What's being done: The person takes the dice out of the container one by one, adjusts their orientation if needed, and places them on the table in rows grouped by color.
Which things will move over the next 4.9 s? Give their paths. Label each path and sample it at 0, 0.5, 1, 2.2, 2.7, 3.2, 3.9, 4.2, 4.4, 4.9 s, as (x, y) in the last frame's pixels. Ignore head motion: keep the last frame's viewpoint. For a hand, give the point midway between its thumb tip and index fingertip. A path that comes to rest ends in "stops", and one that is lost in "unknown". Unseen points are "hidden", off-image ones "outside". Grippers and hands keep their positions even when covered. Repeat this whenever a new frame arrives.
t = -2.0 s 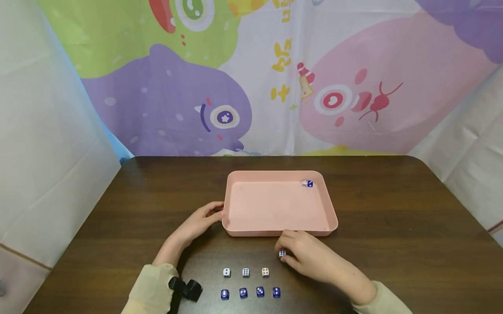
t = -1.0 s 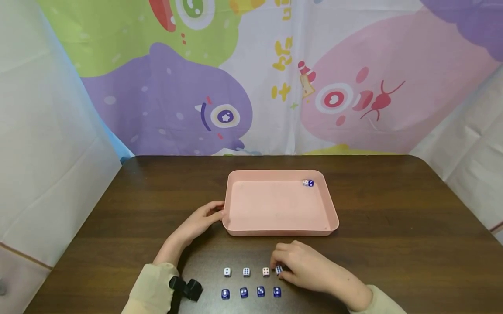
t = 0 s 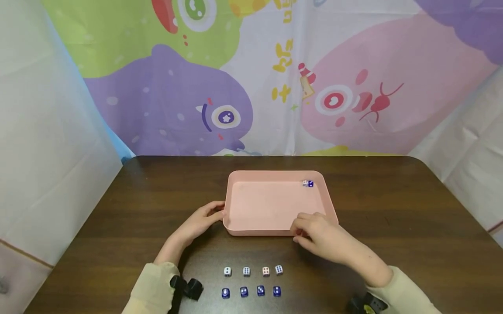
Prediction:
white die with red pips: (305, 183) (305, 183) (305, 183) hidden hidden (304, 190) (303, 197) (302, 202) (301, 206) (298, 217)
right hand: (289, 232) (302, 204) (301, 191) (299, 184) (298, 183) (299, 187) (298, 194) (296, 199) (296, 203) (292, 215)

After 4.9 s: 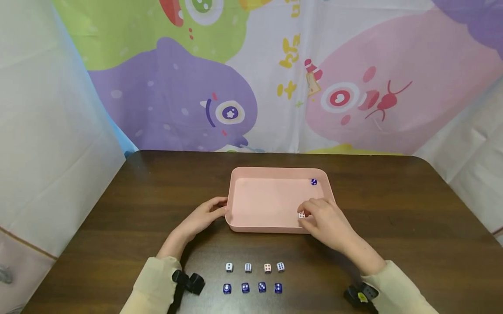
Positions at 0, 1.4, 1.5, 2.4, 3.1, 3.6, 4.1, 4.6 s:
white die with red pips: (302, 215) (300, 241) (299, 242) (294, 264) stops
right hand: (295, 213) (293, 237) (293, 239) (288, 261) (286, 247) (286, 226) (291, 215) (295, 207)

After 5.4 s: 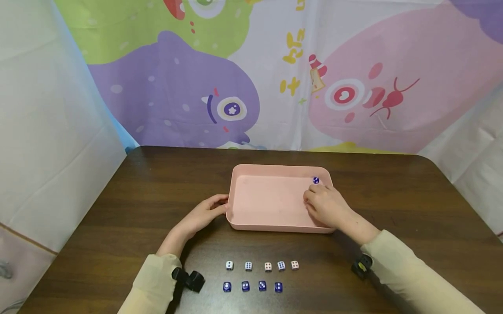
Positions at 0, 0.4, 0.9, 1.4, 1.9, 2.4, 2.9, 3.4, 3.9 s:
blue die: (316, 180) hidden hidden hidden hidden (318, 203) (317, 215) (306, 236) (297, 274)
right hand: (302, 200) (304, 192) (309, 182) (309, 185) (308, 191) (308, 201) (305, 211) (295, 231) (286, 269)

